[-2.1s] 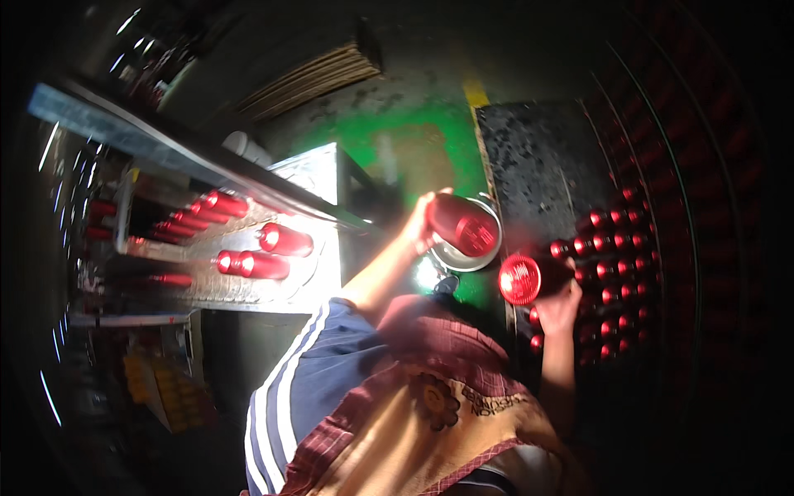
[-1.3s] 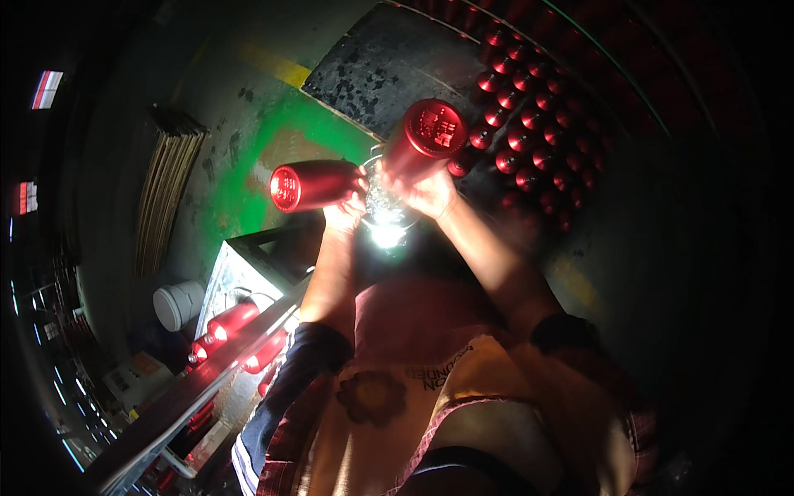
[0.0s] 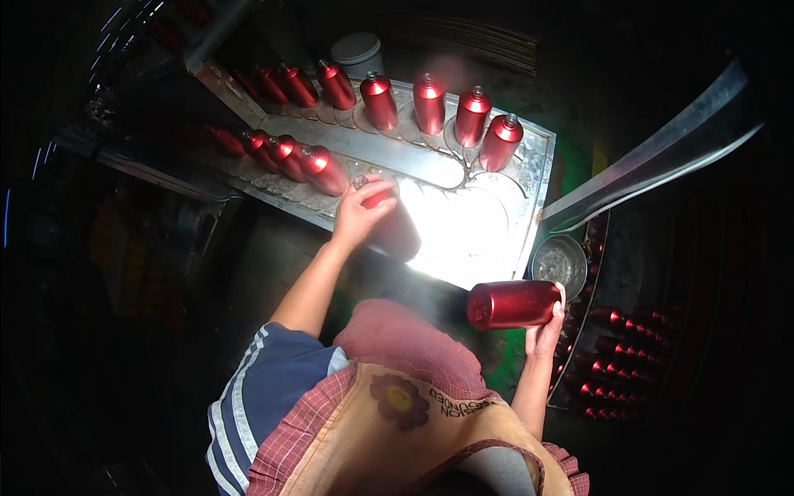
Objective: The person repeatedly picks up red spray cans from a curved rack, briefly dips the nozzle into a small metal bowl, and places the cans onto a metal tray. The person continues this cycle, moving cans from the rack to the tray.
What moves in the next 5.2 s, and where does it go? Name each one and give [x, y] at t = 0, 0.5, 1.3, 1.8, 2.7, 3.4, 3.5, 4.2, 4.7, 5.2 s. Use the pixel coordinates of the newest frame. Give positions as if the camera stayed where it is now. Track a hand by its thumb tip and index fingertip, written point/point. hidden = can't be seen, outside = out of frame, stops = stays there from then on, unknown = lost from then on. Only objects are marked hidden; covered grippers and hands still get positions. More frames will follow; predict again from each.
red metal can: [385, 208] [383, 174] [383, 174] hidden hidden hidden hidden hidden hidden hidden
red metal can: [511, 304] [457, 195] [538, 201] hidden hidden hidden hidden hidden hidden hidden
red metal can: hidden hidden [592, 367] [592, 367] [597, 348] [605, 237] [604, 230] [593, 278] [455, 324] [297, 225]
red metal can: hidden hidden [583, 390] [583, 390] [583, 401] [672, 299] [672, 293] [647, 342] [554, 377] [459, 216]
left hand: [392, 202]/[392, 186] [406, 207]/[409, 198] [531, 333]/[533, 332] [575, 367]/[586, 369] [602, 347]/[611, 343] [614, 240]/[618, 251] [613, 239]/[616, 248] [579, 262]/[588, 272] [484, 280]/[495, 293] [288, 186]/[298, 178]
right hand: [555, 303]/[553, 284] [441, 209]/[443, 183] [571, 366]/[580, 354] [557, 410]/[572, 409] [573, 409]/[583, 409] [666, 312]/[664, 288] [665, 305]/[663, 279] [645, 336]/[645, 318] [577, 374]/[575, 357] [469, 226]/[479, 205]

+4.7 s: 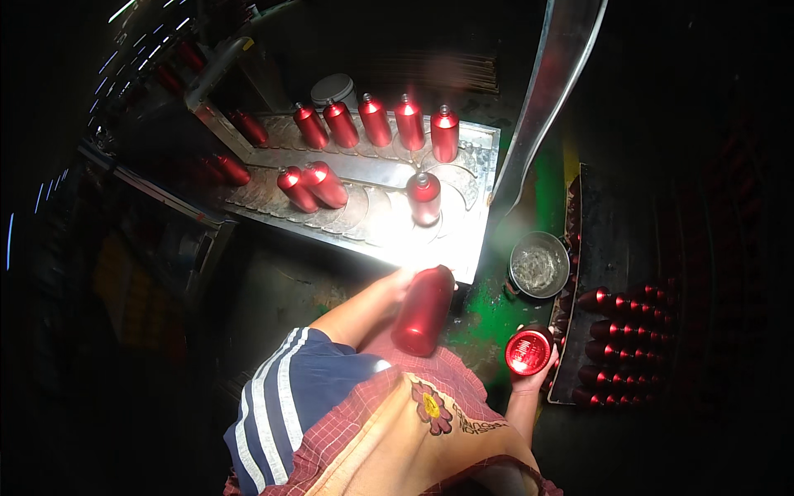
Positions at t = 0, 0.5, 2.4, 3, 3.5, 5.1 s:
red metal can: [423, 310] [282, 239] hidden hidden hidden hidden
red metal can: [530, 351] [405, 211] hidden hidden hidden hidden
red metal can: [595, 296] [595, 296] [595, 296] [595, 296] [596, 289] [567, 244]
red metal can: [593, 398] [593, 398] [593, 398] [593, 398] [588, 399] [605, 278]
left hand: [439, 265]/[451, 275] [272, 208]/[281, 201] [583, 296]/[573, 299] [581, 308]/[595, 294] [589, 299]/[597, 290] [574, 226]/[571, 222]
right hand: [554, 345]/[548, 329] [415, 219]/[419, 199] [587, 386]/[602, 382] [572, 393]/[588, 392] [577, 407]/[587, 407] [611, 284]/[610, 279]

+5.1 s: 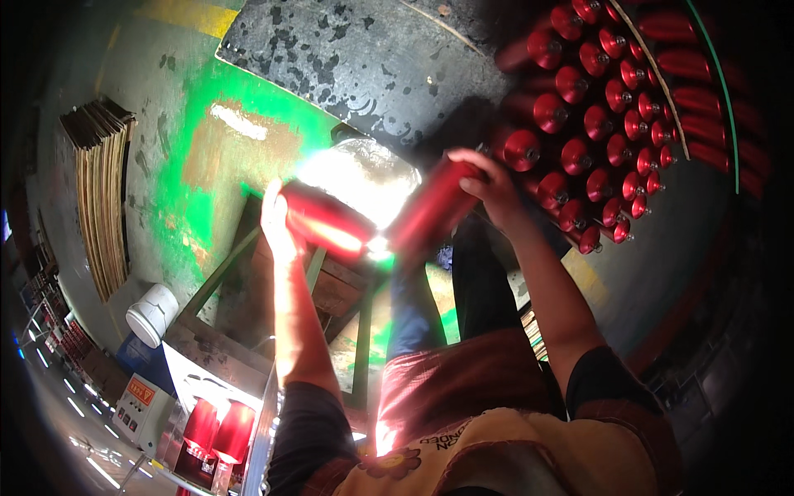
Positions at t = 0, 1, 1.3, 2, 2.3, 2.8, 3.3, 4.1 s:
red metal can: [325, 221] [323, 84] stops
red metal can: [434, 205] [420, 105] stops
red metal can: [519, 149] [519, 149] [524, 144] [369, 279] [329, 276] [310, 274] [332, 270] [470, 152]
red metal can: [552, 190] [552, 190] [548, 180] [463, 280] [414, 294] [390, 291] [433, 281] [525, 203]
left hand: [292, 193]/[285, 181] [518, 173]/[539, 156] [520, 170]/[537, 159] [340, 238]/[353, 225] [319, 242]/[343, 233] [307, 242]/[328, 233] [326, 235]/[348, 233] [484, 169]/[502, 156]
right hand: [458, 187]/[447, 161] [524, 197]/[536, 175] [522, 195]/[527, 176] [475, 255]/[452, 234] [409, 255]/[384, 255] [381, 247]/[357, 251] [440, 242]/[421, 236] [532, 233]/[541, 216]

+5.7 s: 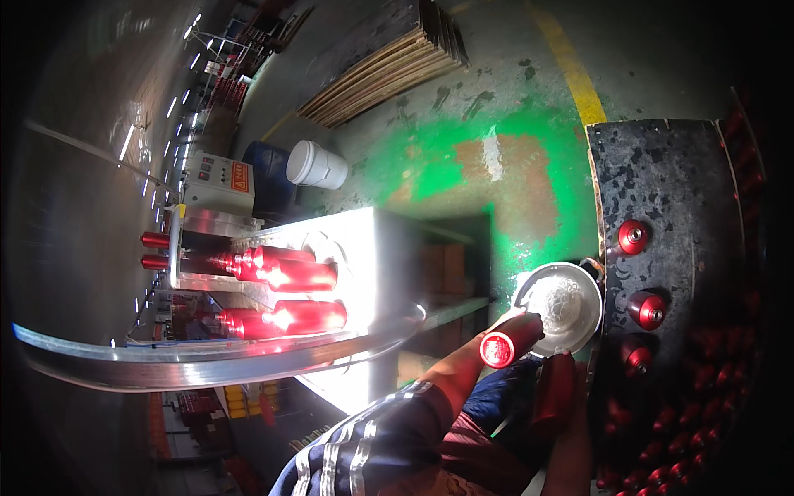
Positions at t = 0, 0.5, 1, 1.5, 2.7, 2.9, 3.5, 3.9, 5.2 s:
red metal can: [511, 340] [491, 328] [491, 330] [578, 292] [668, 254] stops
red metal can: [555, 391] [582, 402] [613, 414] [646, 425] [682, 340] stops
red metal can: [716, 344] [716, 344] [716, 344] [716, 344] [716, 344] [717, 341] [605, 327] [506, 330] [547, 356]
red metal can: [667, 419] [667, 419] [667, 419] [667, 419] [667, 419] [672, 412] [648, 451] [544, 404] [559, 464]
left hand: [532, 334]/[534, 333] [528, 334]/[530, 334] [514, 315]/[526, 335] [588, 235]/[598, 238] [698, 347]/[714, 347] [698, 342]/[715, 341] [620, 265]/[628, 266] [525, 299]/[537, 317] [578, 306]/[583, 314]

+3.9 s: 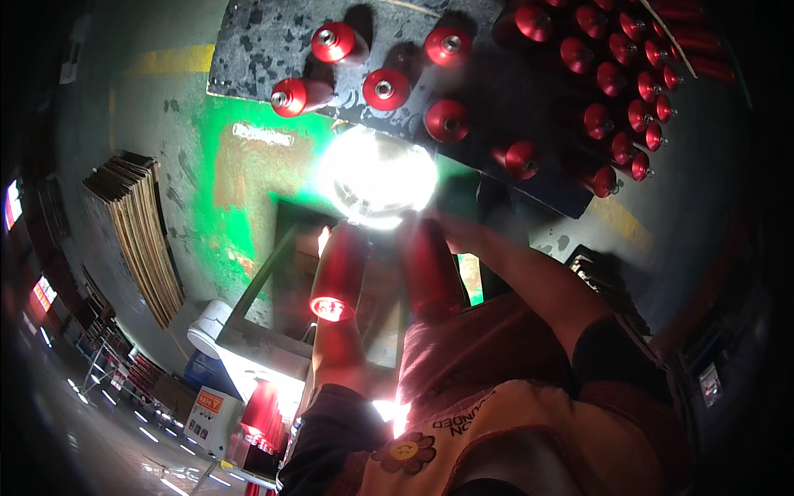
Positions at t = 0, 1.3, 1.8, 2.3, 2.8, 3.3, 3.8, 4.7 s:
red metal can: [339, 273] [386, 236] [497, 77] [496, 87] stops
red metal can: [429, 267] [537, 246] [551, 184] [562, 188] stops
red metal can: [600, 180] [600, 180] [600, 180] [600, 180] [591, 238] [372, 283] [318, 274] [498, 272]
red metal can: [638, 165] [638, 165] [638, 165] [633, 161] [624, 211] [477, 297] [393, 310] [605, 250]
left hand: [325, 234]/[345, 230] [338, 191]/[357, 179] [506, 87]/[509, 68] [585, 206]/[606, 194] [571, 233]/[577, 213] [357, 250]/[375, 233] [312, 243]/[326, 229] [483, 249]/[487, 232]
right hand: [417, 223]/[397, 229] [558, 214]/[545, 200] [526, 192]/[528, 182] [619, 167]/[630, 152] [638, 216]/[644, 201] [479, 255]/[454, 253] [376, 264]/[356, 264] [616, 247]/[621, 227]

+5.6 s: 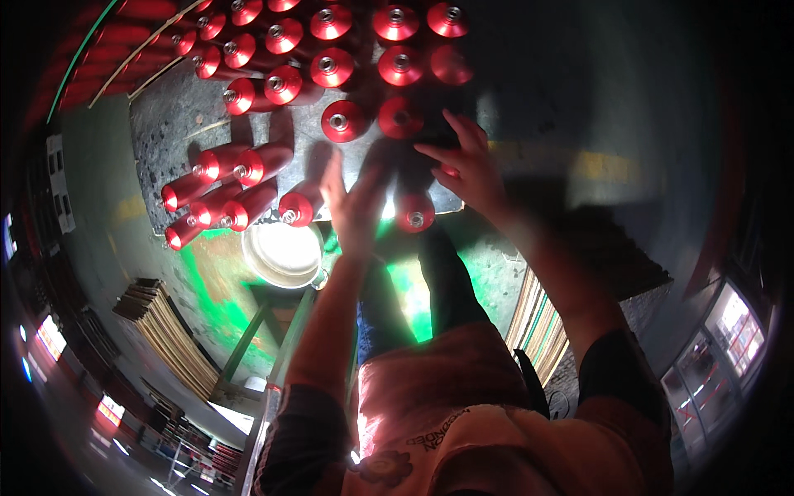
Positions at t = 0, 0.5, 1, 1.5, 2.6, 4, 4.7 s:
red metal can: [344, 120] [330, 114] [236, 288] [208, 369] [315, 440] [301, 482] outside
red metal can: [399, 117] [395, 110] [394, 123] [207, 345] [345, 396] outside [291, 493]
left hand: [384, 191]/[384, 168] [358, 135]/[359, 109] [205, 302]/[206, 273] [212, 345]/[213, 330] [306, 425]/[310, 411] [296, 474]/[291, 478] [313, 485]/[309, 484]
right hand: [437, 170]/[418, 148] [398, 137]/[377, 120] [423, 123]/[414, 86] [213, 330]/[197, 315] [331, 383]/[303, 389] [303, 495]/outside [297, 487]/[295, 490]

